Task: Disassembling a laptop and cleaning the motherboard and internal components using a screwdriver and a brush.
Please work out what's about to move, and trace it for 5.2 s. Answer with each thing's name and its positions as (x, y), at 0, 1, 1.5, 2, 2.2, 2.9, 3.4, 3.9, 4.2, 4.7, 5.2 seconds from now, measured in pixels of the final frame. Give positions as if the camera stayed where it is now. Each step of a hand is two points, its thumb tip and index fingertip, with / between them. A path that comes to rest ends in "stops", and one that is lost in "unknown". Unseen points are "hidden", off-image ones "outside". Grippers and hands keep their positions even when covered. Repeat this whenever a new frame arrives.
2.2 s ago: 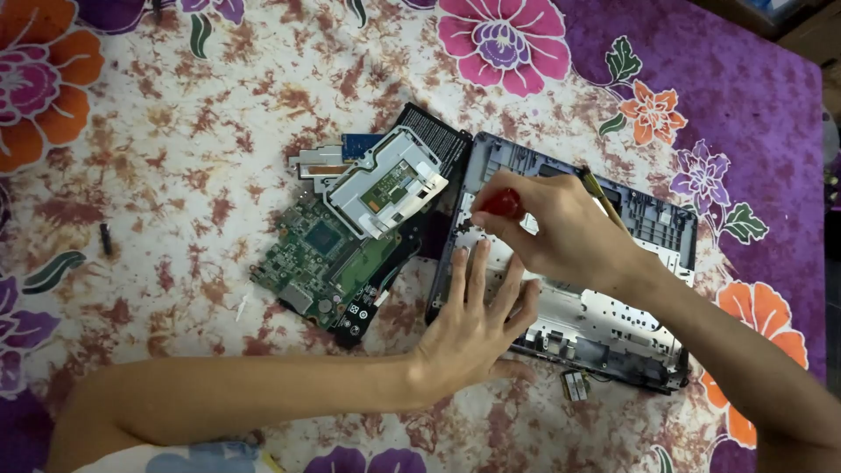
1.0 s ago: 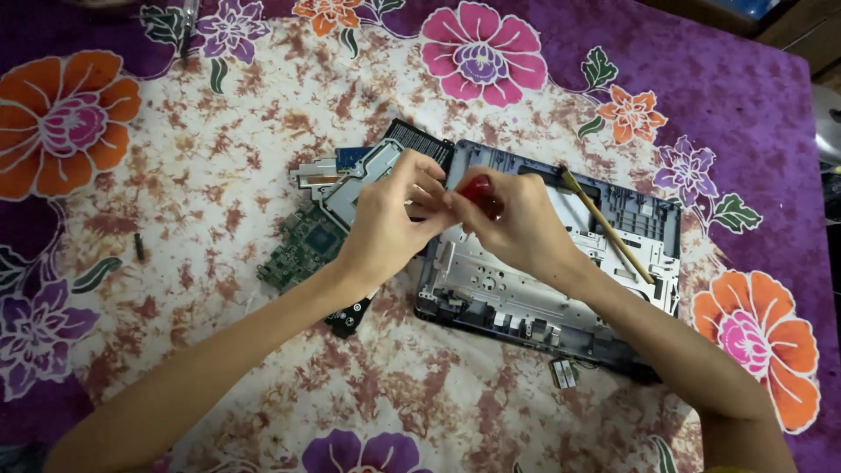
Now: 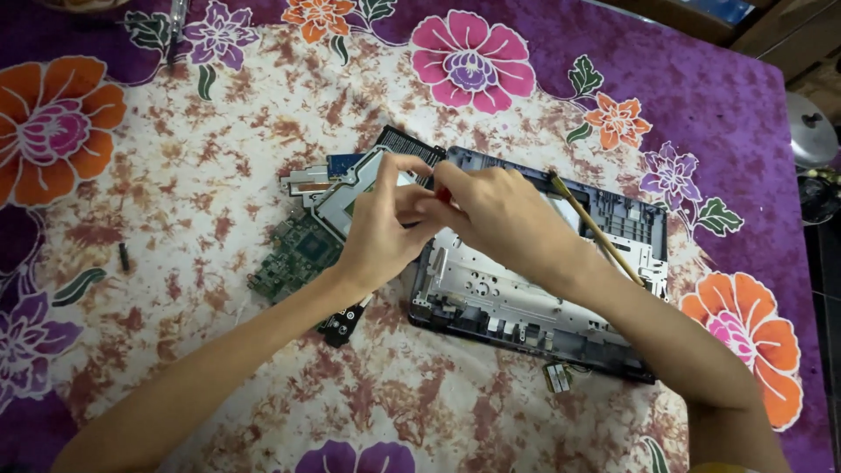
left hand: (452, 214)/(428, 176) (449, 218)/(424, 199) (452, 225)/(431, 200) (450, 212)/(433, 198) (450, 238)/(439, 230) (499, 365)/(485, 274) (502, 362)/(486, 275) stops
right hand: (432, 209)/(441, 200) (435, 198)/(460, 195) (424, 212)/(446, 213) (448, 209)/(459, 201) (449, 210)/(454, 204) (461, 214)/(460, 222) (454, 243)/(443, 234) (444, 242)/(450, 237) (420, 239)/(441, 235) (445, 238)/(448, 235) (428, 230)/(472, 224)

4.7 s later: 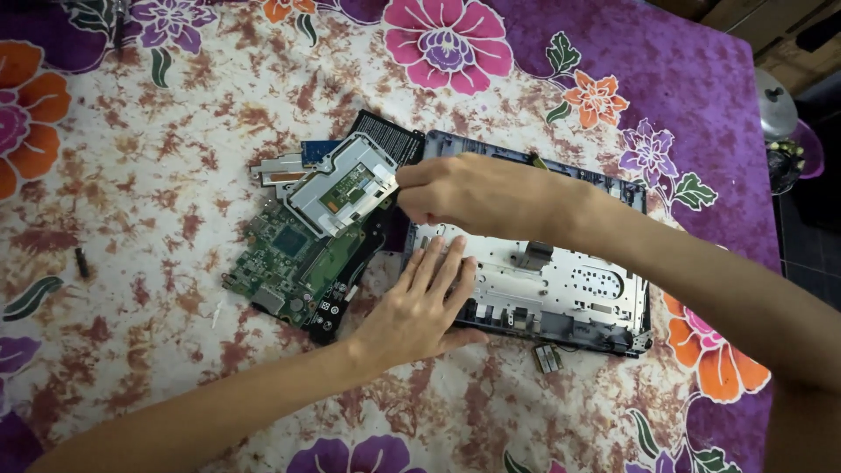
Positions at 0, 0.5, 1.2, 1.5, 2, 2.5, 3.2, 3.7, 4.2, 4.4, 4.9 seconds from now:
right hand: (428, 224)/(430, 222) (409, 217)/(454, 209) (428, 225)/(469, 219) (424, 225)/(424, 194) (449, 207)/(439, 204) (432, 210)/(412, 221) (422, 222)/(407, 221) (405, 199)/(415, 188) (413, 179)/(428, 187) (417, 205)/(415, 205) (436, 184)/(441, 189)

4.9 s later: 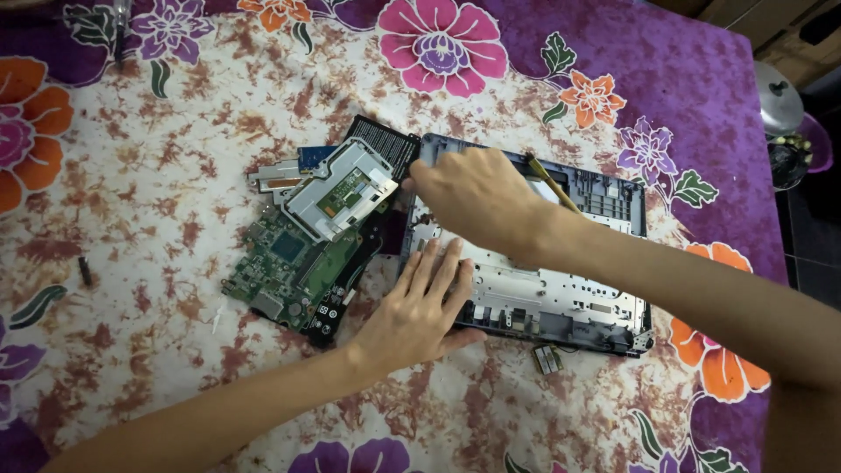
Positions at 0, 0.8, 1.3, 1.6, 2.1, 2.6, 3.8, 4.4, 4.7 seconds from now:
red-handled screwdriver: (424, 214) hidden hidden hidden (409, 183) (425, 167) (570, 248) (632, 264) (635, 268)
left hand: (489, 338)/(469, 264) (489, 339)/(469, 265) (488, 338)/(468, 262) (488, 340)/(467, 264) (491, 341)/(471, 265) (493, 340)/(472, 266) (490, 303)/(502, 272) (568, 282)/(576, 274) (572, 282)/(578, 276)
right hand: (431, 187)/(436, 191) (445, 204)/(409, 200) (396, 206)/(418, 199) (440, 201)/(407, 224) (430, 211)/(409, 216) (411, 201)/(412, 181) (582, 259)/(584, 231) (630, 269)/(632, 256) (636, 263)/(633, 256)

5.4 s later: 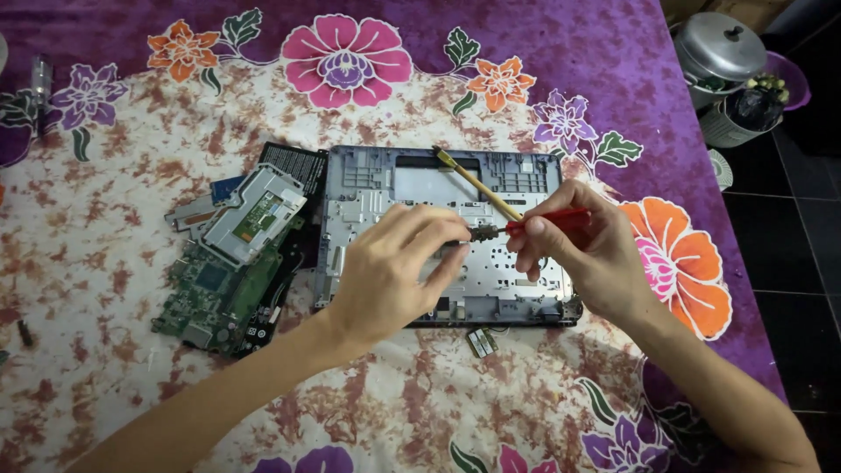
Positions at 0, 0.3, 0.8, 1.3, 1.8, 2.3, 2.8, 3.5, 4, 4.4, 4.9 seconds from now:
red-handled screwdriver: (522, 227) (525, 224) (563, 226) (561, 237) (564, 235) (561, 236) (556, 240) (657, 216) (630, 213) (611, 223) (636, 212)
left hand: (462, 244)/(472, 236) (465, 239)/(476, 239) (446, 207)/(443, 198) (462, 223)/(459, 214) (471, 220)/(468, 212) (471, 227)/(465, 221) (482, 245)/(479, 246) (520, 259)/(537, 230) (568, 335)/(563, 261) (570, 342)/(563, 252) (552, 246)/(566, 227)
right hand: (528, 223)/(524, 219) (539, 214)/(534, 221) (577, 225)/(581, 222) (576, 241)/(585, 233) (576, 239)/(586, 234) (569, 242)/(577, 233) (578, 237)/(566, 235) (673, 219)/(678, 212) (625, 208)/(625, 202) (605, 218)/(607, 209) (639, 203)/(633, 195)

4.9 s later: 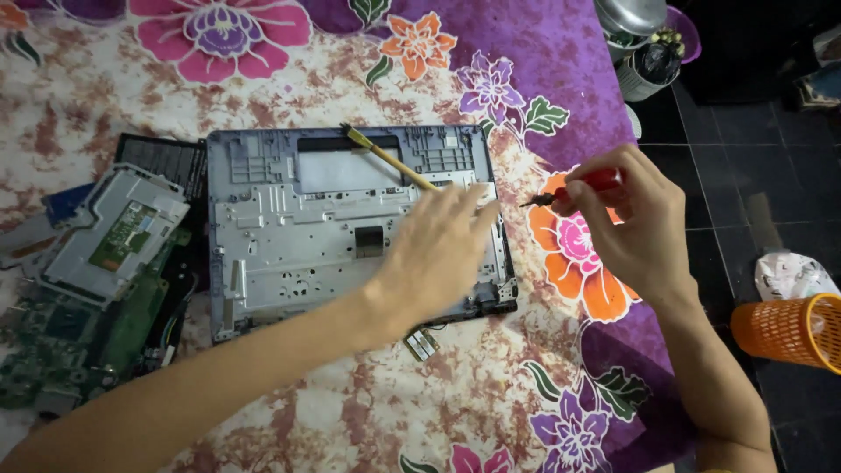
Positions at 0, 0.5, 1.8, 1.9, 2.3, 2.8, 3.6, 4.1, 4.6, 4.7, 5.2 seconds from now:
red-handled screwdriver: (568, 192) (527, 139) (484, 128) (484, 129) (485, 130) (535, 95) (536, 211) stops
left hand: (485, 233)/(498, 208) (481, 208)/(486, 184) (480, 201)/(483, 192) (478, 202)/(483, 195) (478, 206)/(485, 201) (496, 211)/(485, 187) (491, 215)/(481, 190) stops
right hand: (570, 181)/(564, 173) (532, 151)/(530, 137) (476, 138)/(486, 132) (475, 141)/(485, 134) (476, 143)/(485, 136) (542, 97)/(534, 95) (543, 208)/(533, 205) (535, 210)/(527, 208) (529, 198)/(535, 208) (527, 210)/(530, 206) (525, 218)/(529, 213)

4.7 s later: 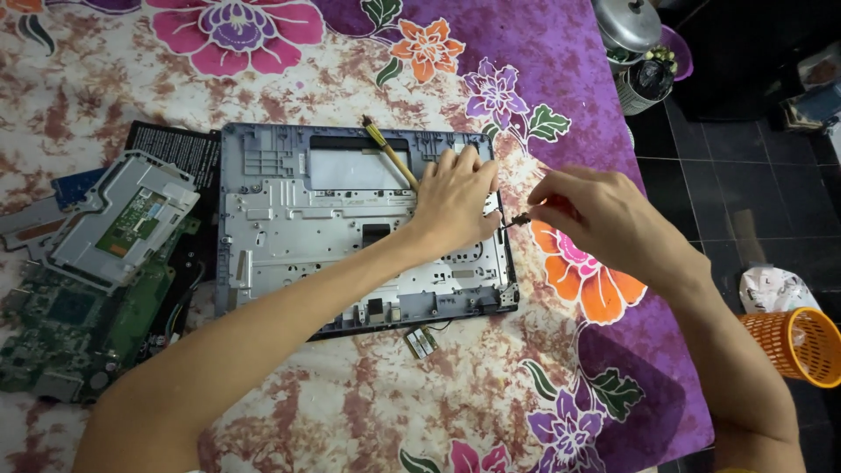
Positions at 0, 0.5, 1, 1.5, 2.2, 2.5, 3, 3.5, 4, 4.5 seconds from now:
right hand: (534, 211)/(536, 207) (532, 219)/(536, 214) (528, 219)/(529, 213) (526, 223)/(540, 204) (520, 226)/(530, 218) (527, 198)/(535, 189) (507, 218)/(509, 196) (528, 217)/(533, 213) (524, 225)/(521, 203) (530, 223)/(510, 178)

